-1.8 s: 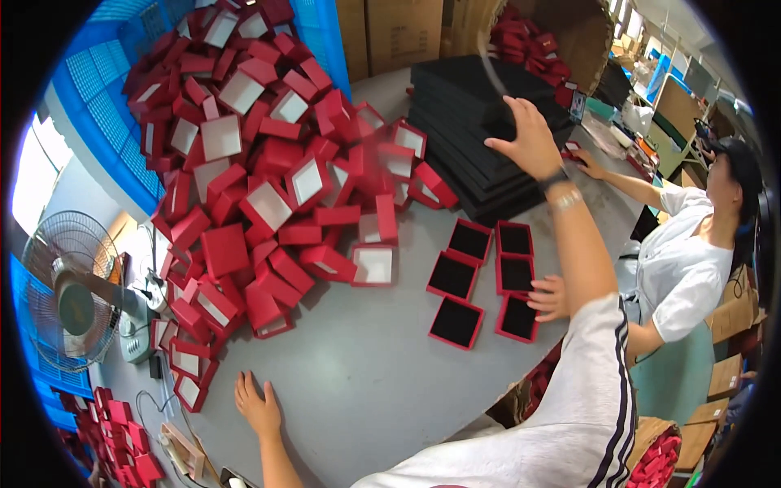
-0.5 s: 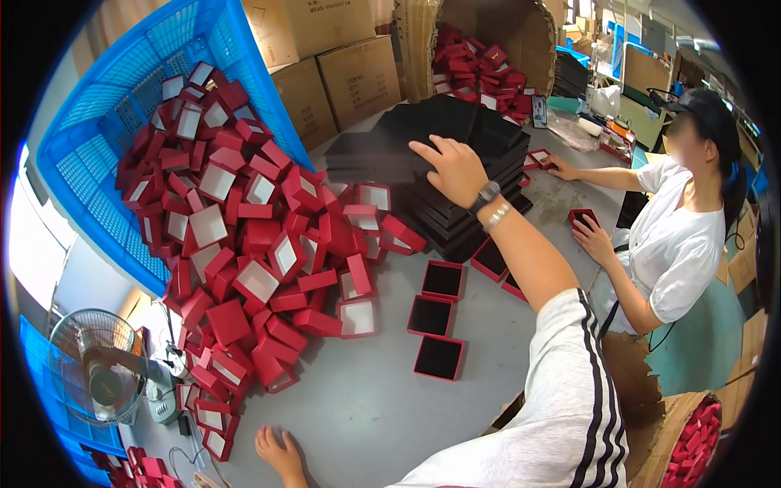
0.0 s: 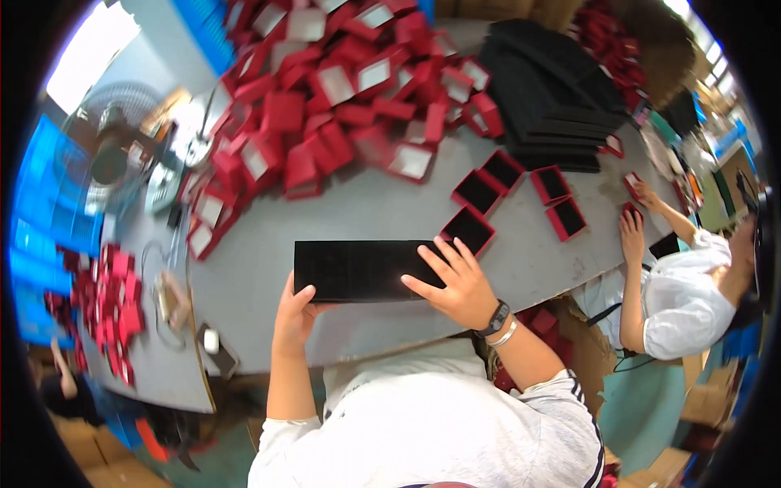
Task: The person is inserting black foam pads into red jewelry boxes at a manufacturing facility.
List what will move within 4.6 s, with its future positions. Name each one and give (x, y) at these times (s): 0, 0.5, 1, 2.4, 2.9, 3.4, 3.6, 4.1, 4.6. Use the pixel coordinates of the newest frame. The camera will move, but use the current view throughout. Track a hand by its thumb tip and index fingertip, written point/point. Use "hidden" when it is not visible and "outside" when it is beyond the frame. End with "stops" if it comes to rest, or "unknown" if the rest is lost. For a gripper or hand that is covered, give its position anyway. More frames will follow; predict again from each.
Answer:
stack of black foam strips: (366, 271) (322, 316) (314, 320) (301, 330) stops
red jewelry box: (411, 161) (411, 161) (413, 164) (385, 281) (375, 285) (381, 289) (391, 291) stops
black foam pad: hidden hidden hidden (379, 266) (376, 283) (380, 284) (391, 288) stops
left hand: (293, 284)/(313, 262) (283, 314)/(267, 293) (329, 279)/(328, 275) (363, 330)/(338, 273) (375, 306)/(358, 257) (369, 316)/(363, 262) (380, 315)/(372, 260) stops
right hand: (427, 290)/(405, 277) (362, 339)/(353, 295) (412, 197)/(415, 176) (398, 290)/(371, 265) (385, 304)/(374, 285) (373, 327)/(364, 288) (387, 322)/(381, 296) (399, 321)/(392, 302) (395, 322)/(393, 310)

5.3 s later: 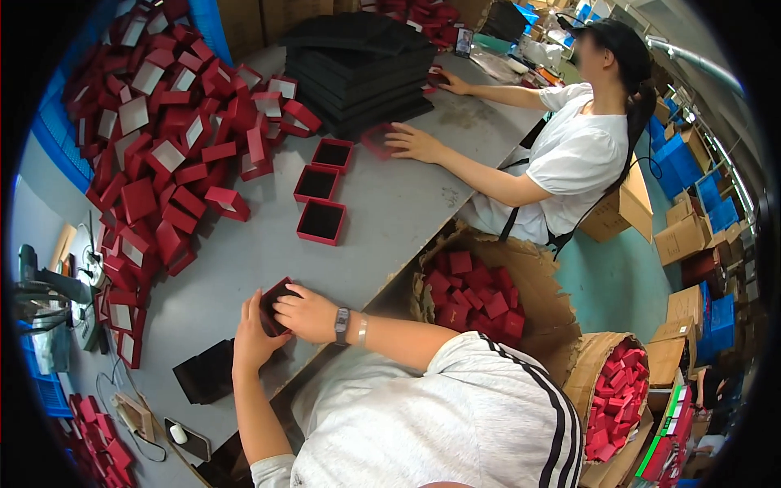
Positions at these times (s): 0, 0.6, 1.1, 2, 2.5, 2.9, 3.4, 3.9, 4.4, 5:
red jewelry box: (278, 306) (346, 222) (409, 176) stops
black foam pad: (278, 306) (348, 220) (410, 174) (410, 174) (410, 174) (410, 174) hidden hidden hidden hidden
red jewelry box: (227, 203) (227, 203) (227, 203) (227, 203) (227, 203) (276, 295) (277, 294) (279, 291) (287, 293) (417, 198)
black foam pad: hidden hidden hidden (257, 332) (275, 274) (273, 293) (275, 293) (277, 292) (287, 293) (416, 195)
left hand: (286, 338)/(257, 290) (268, 359)/(226, 312) (274, 361)/(232, 330) (272, 353)/(234, 326) (283, 340)/(232, 301) (293, 315)/(243, 283) (293, 320)/(247, 284) (292, 318)/(251, 284) (297, 324)/(260, 283) (224, 367)/(193, 351)
right hand: (293, 329)/(279, 317) (364, 250)/(359, 246) (260, 216)/(264, 188) (257, 326)/(251, 308) (267, 259)/(264, 247) (269, 278)/(265, 255) (299, 317)/(288, 290) (297, 321)/(283, 311) (297, 322)/(274, 304) (421, 215)/(413, 200)

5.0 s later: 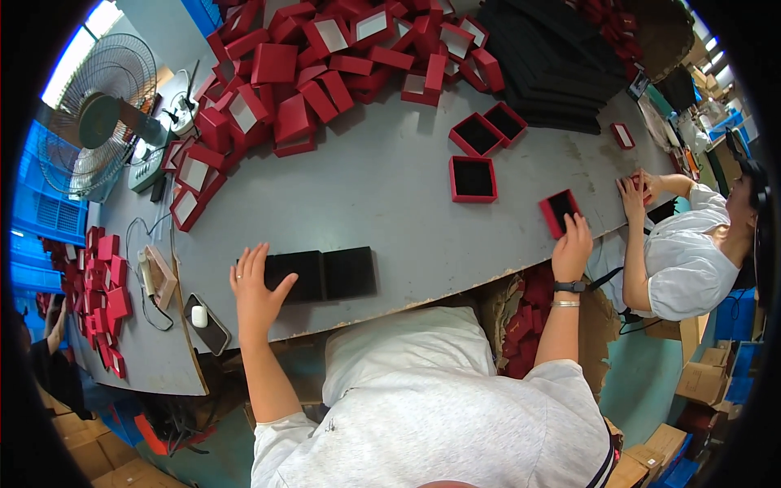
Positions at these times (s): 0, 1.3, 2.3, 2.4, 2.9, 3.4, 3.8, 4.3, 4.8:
stack of black foam strips: (311, 276) (311, 276) (311, 276) (311, 276) (311, 276) (311, 276) (311, 276) (297, 288) (280, 288)
red box with black insert: (472, 178) (496, 187) (580, 170) stops
red jewelry box: hidden (435, 73) (454, 90) (440, 138) (404, 229) stops
black foam pad: hidden hidden hidden hidden hidden hidden hidden (349, 335) (363, 327)
red jewelry box: hidden hidden hidden hidden hidden hidden (312, 205) (289, 237) (289, 237)
red jewelry box: hidden hidden hidden hidden hidden (285, 139) (333, 184) (323, 181) (323, 181)
left hand: (295, 276)/(268, 244) (289, 273)/(269, 253) (326, 269)/(305, 244) (326, 271)/(305, 245) (283, 206)/(244, 170) (277, 129)/(264, 121) (308, 192)/(319, 173) (336, 292)/(320, 262) (335, 286)/(319, 259)
right hand: (558, 231)/(559, 214) (487, 201)/(491, 178) (445, 104)/(448, 87) (443, 157)/(441, 125) (443, 150)/(446, 117) (371, 70)/(379, 40) (429, 204)/(429, 181) (367, 300)/(364, 267) (367, 277)/(367, 253)

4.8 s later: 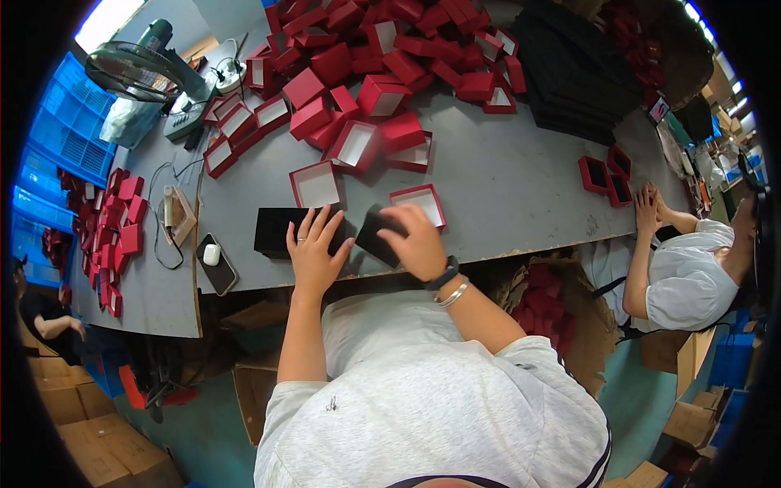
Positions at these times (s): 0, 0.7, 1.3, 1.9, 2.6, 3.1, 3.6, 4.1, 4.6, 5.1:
red jewelry box: (417, 207) (416, 231) (419, 227) (417, 228) (420, 217) (575, 184) stops
black foam pad: (381, 235) (411, 226) (415, 224) (415, 226) (420, 216) (578, 183) stops
red jewelry box: (316, 187) (316, 187) (316, 187) (316, 187) (316, 187) (317, 182) (413, 223) (425, 254) (428, 251) (435, 246)
black foam pad: hidden hidden (475, 210) (454, 270) (452, 273) (523, 244) (474, 244) (445, 248) (432, 244) (434, 244)
left hand: (351, 241)/(340, 212) (414, 256)/(395, 191) (419, 256)/(408, 205) (414, 260)/(407, 223) (411, 254)/(406, 209) (341, 199)/(323, 190) (392, 258)/(399, 252) (423, 284)/(409, 227) (431, 278)/(406, 224) (427, 276)/(407, 227)
right hand: (384, 233)/(387, 209) (405, 218)/(400, 206) (477, 194)/(474, 182) (442, 265)/(427, 219) (435, 267)/(427, 248) (537, 214)/(547, 206) (481, 210)/(478, 206) (461, 226)/(466, 217) (443, 239)/(452, 224) (436, 289)/(435, 264)

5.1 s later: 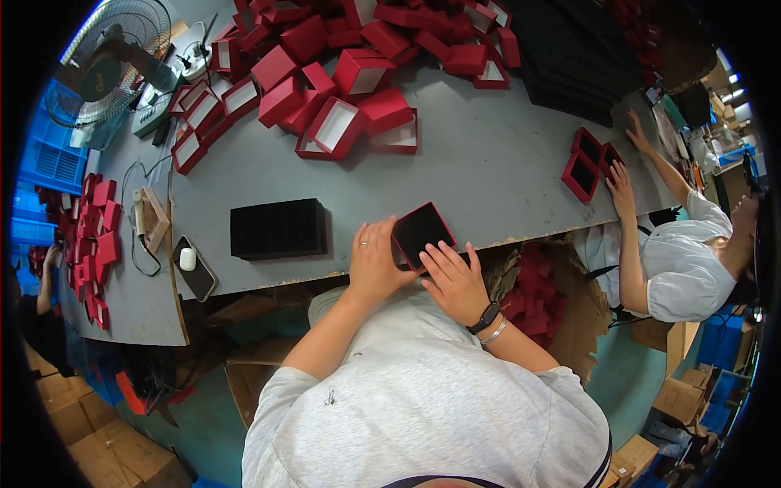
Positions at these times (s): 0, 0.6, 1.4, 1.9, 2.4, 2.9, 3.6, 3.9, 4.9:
red jewelry box: (423, 237) (423, 238) (526, 192) (564, 189) stops
black foam pad: (422, 234) (422, 237) (528, 192) (567, 188) stops
red jewelry box: (334, 126) (334, 126) (334, 126) (338, 126) (391, 211) (391, 211) (394, 231) (396, 232) (393, 223)
black foam pad: hidden hidden hidden hidden (306, 215) (411, 191) (403, 214) (401, 221) (393, 222)
left hand: (415, 266)/(392, 216) (416, 269)/(395, 218) (380, 268)/(363, 223) (323, 252)/(295, 193) (329, 246)/(290, 191) (342, 247)/(305, 183) (404, 258)/(380, 192) (402, 260)/(382, 194) (401, 247)/(399, 214)
right hand: (425, 281)/(424, 255) (413, 276)/(409, 242) (524, 217)/(529, 199) (349, 164)/(343, 149) (320, 222)/(330, 199) (424, 185)/(424, 155) (413, 203)/(408, 184) (410, 215)/(416, 198) (425, 272)/(431, 261)

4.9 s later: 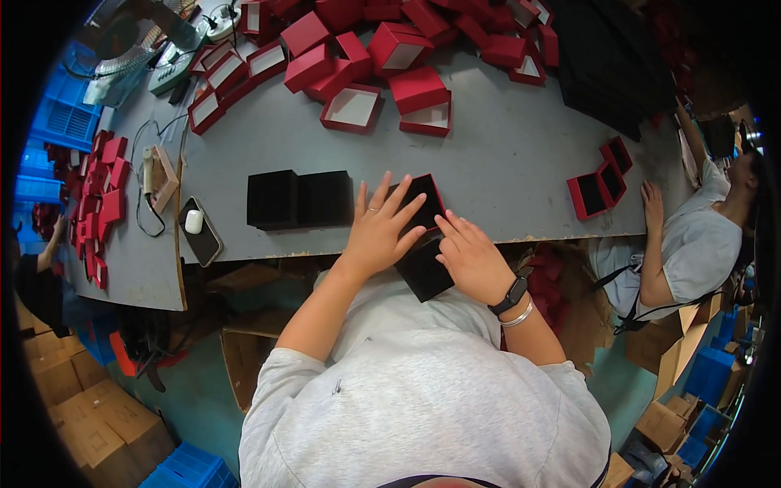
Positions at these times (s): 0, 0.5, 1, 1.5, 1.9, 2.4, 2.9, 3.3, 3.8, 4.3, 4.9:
red jewelry box: (416, 205) (413, 206) (420, 206) (500, 184) (549, 164) stops
black foam pad: (415, 204) (413, 207) (420, 206) (501, 183) (551, 163) stops
red jewelry box: (351, 109) (351, 109) (351, 109) (357, 104) (383, 135) (422, 221) (430, 217) (432, 216) stops
black foam pad: (426, 271) (430, 267) (418, 261) (487, 238) (453, 233) (428, 220) stops
left hand: (419, 230)/(421, 197) (411, 227)/(410, 203) (415, 227)/(425, 190) (356, 153)/(348, 112) (371, 172)/(372, 160) (409, 255)/(399, 183) (431, 242)/(400, 187) (422, 246)/(402, 192) (414, 245)/(412, 215) (415, 251)/(412, 248) (412, 261)/(415, 242)
right hand: (441, 260)/(448, 249) (442, 261)/(448, 252) (427, 254)/(433, 243) (505, 230)/(513, 225) (472, 226)/(476, 226) (448, 213)/(457, 194) (441, 209)/(453, 191) (438, 262)/(433, 240) (446, 253)/(447, 230) (439, 249)/(435, 198) (445, 253)/(442, 233)

